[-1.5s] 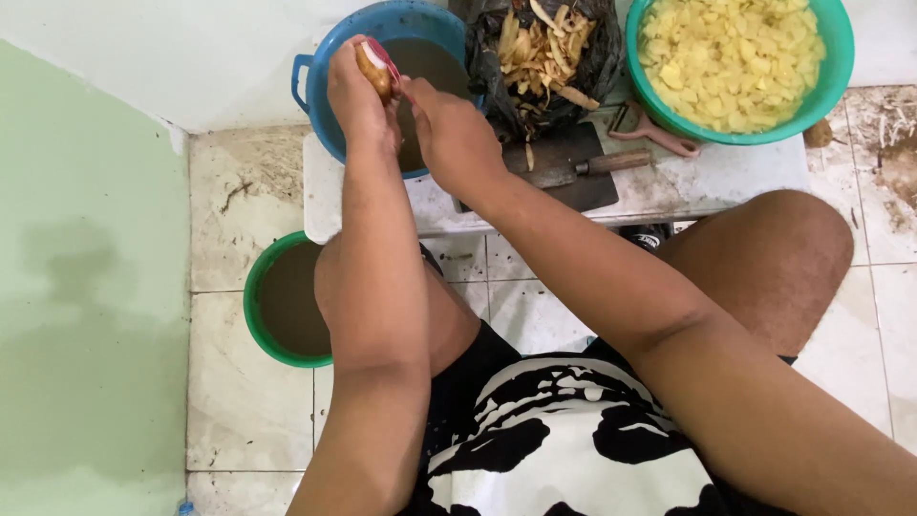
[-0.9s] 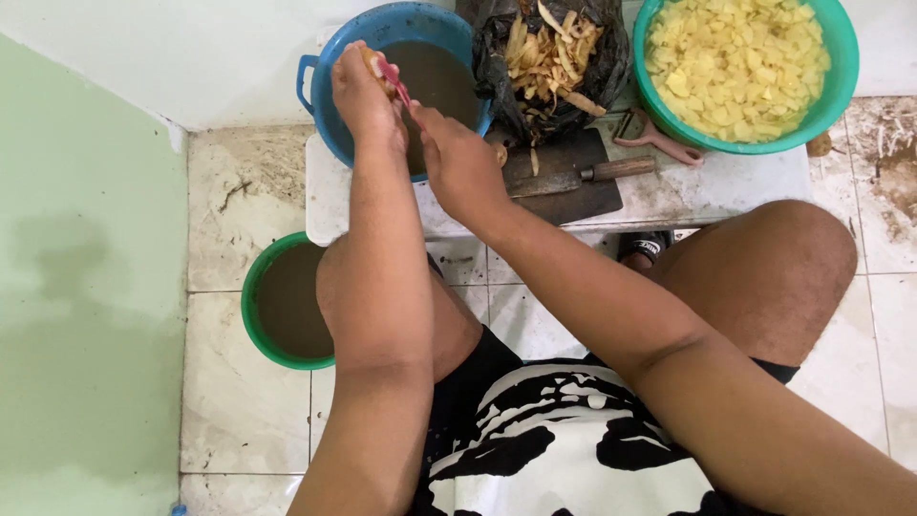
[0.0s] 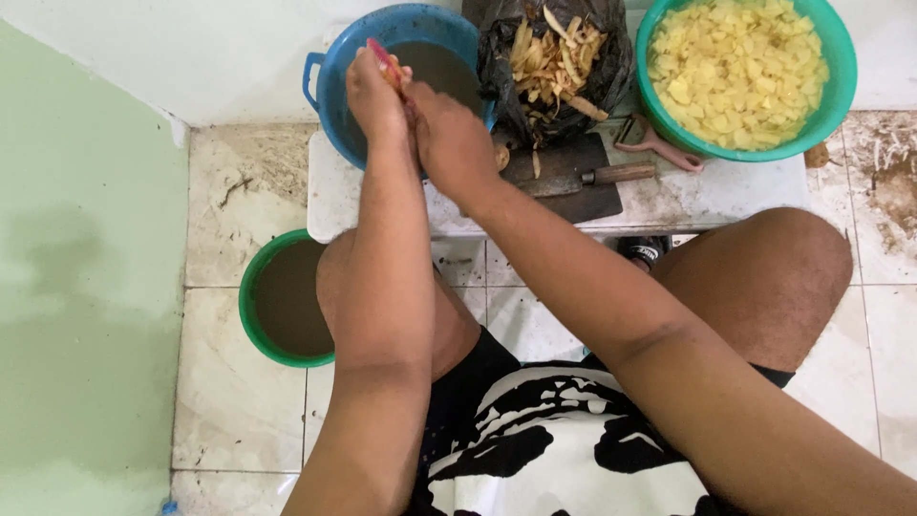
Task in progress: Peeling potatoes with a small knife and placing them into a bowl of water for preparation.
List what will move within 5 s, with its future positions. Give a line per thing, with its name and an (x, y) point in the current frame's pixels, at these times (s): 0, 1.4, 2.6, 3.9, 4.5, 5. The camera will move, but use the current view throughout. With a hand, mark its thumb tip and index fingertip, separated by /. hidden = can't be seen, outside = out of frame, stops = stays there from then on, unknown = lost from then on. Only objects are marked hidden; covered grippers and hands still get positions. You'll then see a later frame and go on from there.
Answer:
large unpeeled potato: (391, 75) (357, 57) (362, 65) (370, 65) stops
red toothbrush: (393, 72) hidden (399, 89) (434, 64) (532, 130) (526, 136)
left hand: (361, 53)/(388, 53) (324, 32)/(339, 35) (328, 52)/(362, 43) (336, 47)/(362, 46) (338, 47)/(359, 40) (337, 44)/(356, 38)
right hand: (413, 102)/(399, 81) (447, 161)/(441, 178) (420, 113)/(408, 111) (456, 104)/(454, 89) (540, 157)/(554, 163) (534, 159)/(550, 166)

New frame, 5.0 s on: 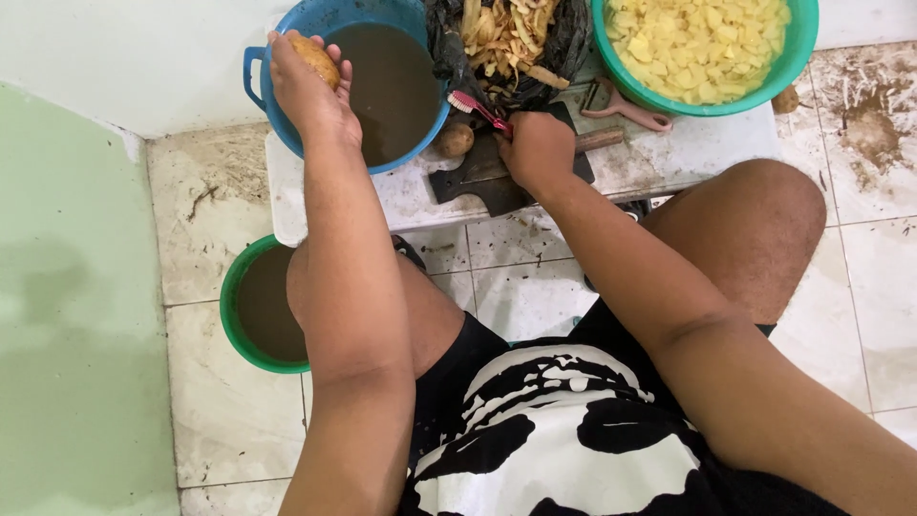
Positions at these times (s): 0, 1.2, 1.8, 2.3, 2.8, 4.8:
red toothbrush: (490, 118) hidden (519, 121) (576, 49) (597, 3) (530, 136)

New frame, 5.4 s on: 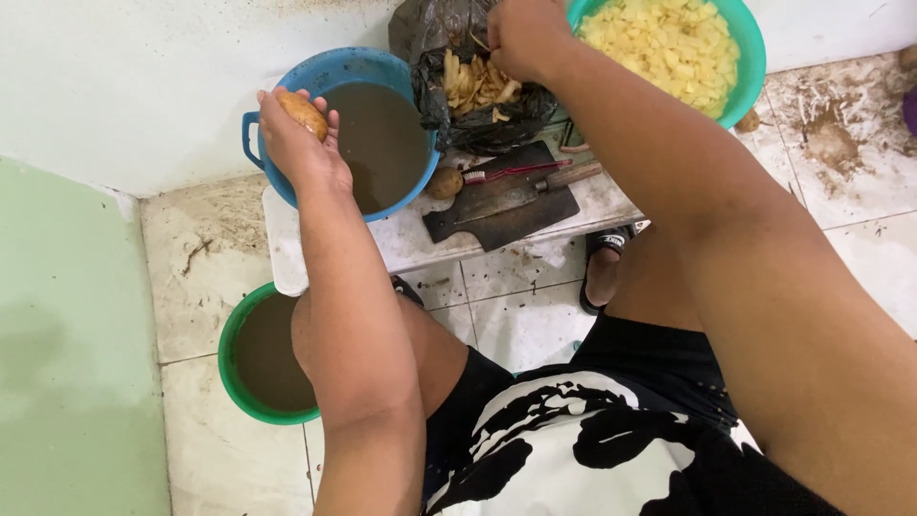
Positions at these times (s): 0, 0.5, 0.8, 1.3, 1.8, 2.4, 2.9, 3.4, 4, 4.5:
right hand: (498, 51)/(505, 58) (468, 38)/(474, 38) (451, 37)/(473, 39) (486, 45)/(485, 46) (477, 9)/(479, 23) outside unknown

